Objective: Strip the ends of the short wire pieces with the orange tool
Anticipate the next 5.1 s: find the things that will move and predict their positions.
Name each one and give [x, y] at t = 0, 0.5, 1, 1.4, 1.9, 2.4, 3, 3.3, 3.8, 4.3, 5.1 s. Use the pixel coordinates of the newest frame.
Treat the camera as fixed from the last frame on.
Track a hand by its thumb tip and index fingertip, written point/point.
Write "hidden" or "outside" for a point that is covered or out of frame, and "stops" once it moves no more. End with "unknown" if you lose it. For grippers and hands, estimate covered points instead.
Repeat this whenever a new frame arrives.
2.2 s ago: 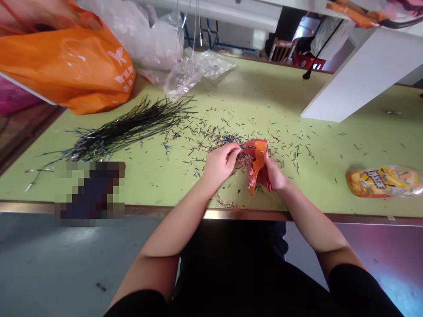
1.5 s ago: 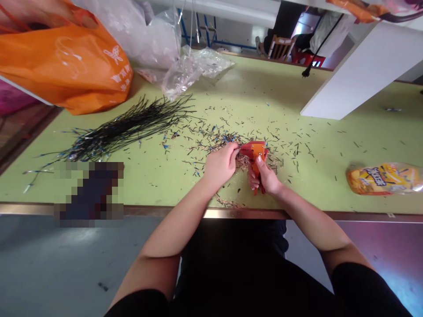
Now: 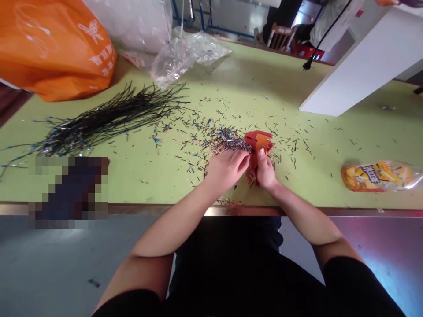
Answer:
orange wire stripper: [259, 150] [259, 152] [260, 152] [297, 136] [287, 138] [285, 139] [284, 139] [291, 138] [268, 150] [259, 156] [260, 157]
short black wire piece: [251, 152] [241, 142] [241, 142] [233, 139] [232, 136] [232, 137] [233, 137] [236, 142] [237, 144] stops
left hand: [246, 156]/[246, 158] [237, 145]/[238, 145] [236, 146]/[240, 146] [230, 141]/[232, 139] [228, 139]/[230, 138] [228, 140]/[232, 138] [228, 140]/[232, 138] [233, 142]/[233, 140] [232, 143]/[233, 142] [235, 145]/[234, 146] [234, 147]/[237, 147]
right hand: [260, 147]/[252, 167] [268, 142]/[254, 166] [268, 146]/[254, 169] [307, 129]/[281, 150] [274, 141]/[273, 135] [273, 140]/[267, 146] [270, 141]/[265, 146] [274, 139]/[269, 146] [257, 153]/[258, 165] [252, 157]/[250, 170] [253, 152]/[256, 172]

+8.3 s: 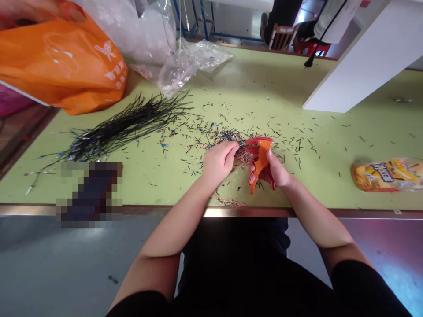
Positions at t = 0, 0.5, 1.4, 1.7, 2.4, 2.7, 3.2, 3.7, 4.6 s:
orange wire stripper: [262, 157] [261, 159] [257, 158] [283, 146] [261, 152] [260, 151] [259, 152] [261, 153] [258, 148]
short black wire piece: [241, 144] [242, 148] [241, 146] [217, 132] [249, 150] [250, 152] [253, 154] [248, 151] [231, 136]
left hand: [236, 148]/[239, 148] [237, 149]/[239, 152] [236, 148]/[238, 153] [215, 135]/[219, 137] [243, 156]/[243, 160] [244, 158]/[245, 162] [247, 159]/[246, 165] [245, 151]/[246, 158] [228, 139]/[233, 139]
right hand: [268, 148]/[253, 170] [260, 151]/[252, 173] [256, 154]/[252, 173] [286, 139]/[269, 155] [266, 151]/[246, 146] [264, 149]/[245, 148] [259, 148]/[250, 160] [271, 143]/[251, 164] [249, 169]/[247, 165]

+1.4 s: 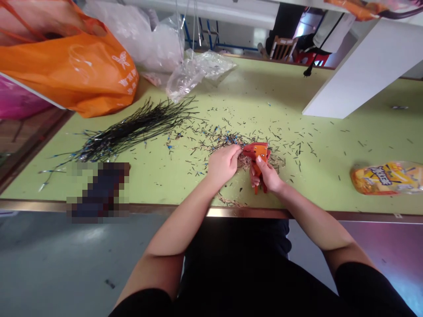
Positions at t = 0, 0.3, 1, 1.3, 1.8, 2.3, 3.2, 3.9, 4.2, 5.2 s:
orange wire stripper: [259, 159] [283, 148] [262, 154] [261, 153] [261, 154] [263, 155] [260, 150] [256, 152] [255, 152] [267, 145]
short black wire piece: [243, 149] [221, 135] [251, 152] [253, 154] [255, 156] [251, 153] [235, 138] [235, 140] [237, 144] [227, 139]
left hand: [239, 150]/[240, 155] [220, 138]/[223, 140] [246, 157]/[246, 162] [247, 159]/[247, 164] [250, 160]/[248, 166] [248, 153]/[249, 159] [232, 141]/[236, 141] [230, 144]/[233, 142] [232, 146]/[234, 146] [221, 142]/[226, 144]
right hand: [258, 156]/[254, 174] [286, 142]/[271, 157] [268, 153]/[248, 148] [265, 152]/[247, 151] [261, 150]/[252, 162] [272, 146]/[253, 165] [251, 169]/[249, 166] [256, 169]/[247, 171] [257, 168]/[249, 173] [264, 156]/[259, 167]

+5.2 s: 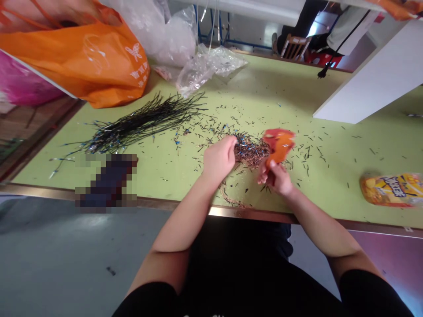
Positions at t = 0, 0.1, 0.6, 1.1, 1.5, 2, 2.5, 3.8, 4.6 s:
orange wire stripper: [278, 148] [301, 142] [265, 151] [263, 151] [262, 153] [266, 151] [267, 149] [266, 156] [266, 156]
short black wire piece: [237, 138] [230, 135] [253, 149] [251, 148] [254, 151] [257, 154] [258, 154] [247, 146] [250, 147]
left hand: [231, 142]/[235, 143] [229, 139]/[233, 140] [247, 152]/[249, 151] [247, 152]/[248, 155] [248, 155]/[249, 157] [251, 158]/[252, 161] [252, 159]/[253, 161] [241, 149]/[243, 154] [244, 151]/[245, 149]
right hand: [274, 159]/[267, 169] [287, 153]/[275, 159] [269, 161]/[253, 166] [268, 160]/[251, 163] [257, 165]/[250, 164] [261, 163]/[254, 164] [263, 162]/[254, 165] [272, 162]/[260, 179] [273, 162]/[262, 178]

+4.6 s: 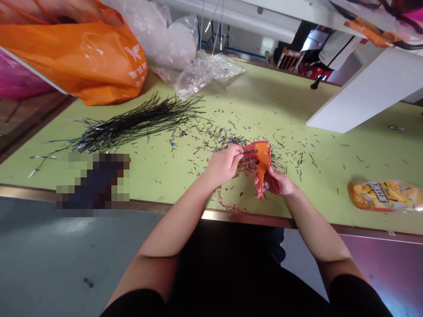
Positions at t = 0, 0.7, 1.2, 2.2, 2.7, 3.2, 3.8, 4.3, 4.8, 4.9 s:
orange wire stripper: [262, 161] [260, 160] [294, 149] [272, 156] [263, 158] [313, 148] [266, 157] stops
short black wire piece: [246, 151] [241, 148] [229, 140] [235, 145] [239, 148] [244, 152] [250, 156] [253, 159] stops
left hand: [240, 155]/[241, 153] [238, 151]/[239, 153] [226, 142]/[226, 142] [232, 148]/[232, 148] [235, 151]/[236, 151] unknown
right hand: [268, 167]/[257, 183] [263, 170]/[257, 184] [289, 156]/[274, 161] [278, 163]/[260, 174] [266, 167]/[254, 181] [303, 155]/[286, 159] [264, 167]/[250, 168] stops

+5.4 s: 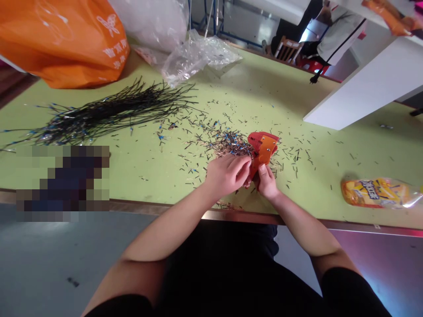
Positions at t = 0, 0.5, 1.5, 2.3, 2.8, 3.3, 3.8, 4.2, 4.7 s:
orange wire stripper: [262, 152] [266, 153] [257, 159] [290, 146] [257, 153] [261, 152] [259, 152] [262, 152] [260, 155]
short black wire piece: [252, 158] [242, 146] [236, 147] [227, 137] [248, 152] [251, 154] [251, 155] [252, 156] [238, 144]
left hand: [246, 163]/[250, 161] [238, 150]/[239, 151] [232, 149]/[233, 153] [222, 139]/[225, 140] [241, 155]/[243, 156] [244, 159]/[247, 160] [245, 160]/[247, 161] [245, 158]/[246, 160] [233, 148]/[235, 146]
right hand: [261, 164]/[248, 174] [275, 158]/[253, 171] [261, 166]/[253, 183] [283, 158]/[266, 154] [251, 165]/[244, 164] [252, 164]/[247, 170] [249, 164]/[245, 171] [253, 162]/[252, 175] [266, 164]/[251, 173]

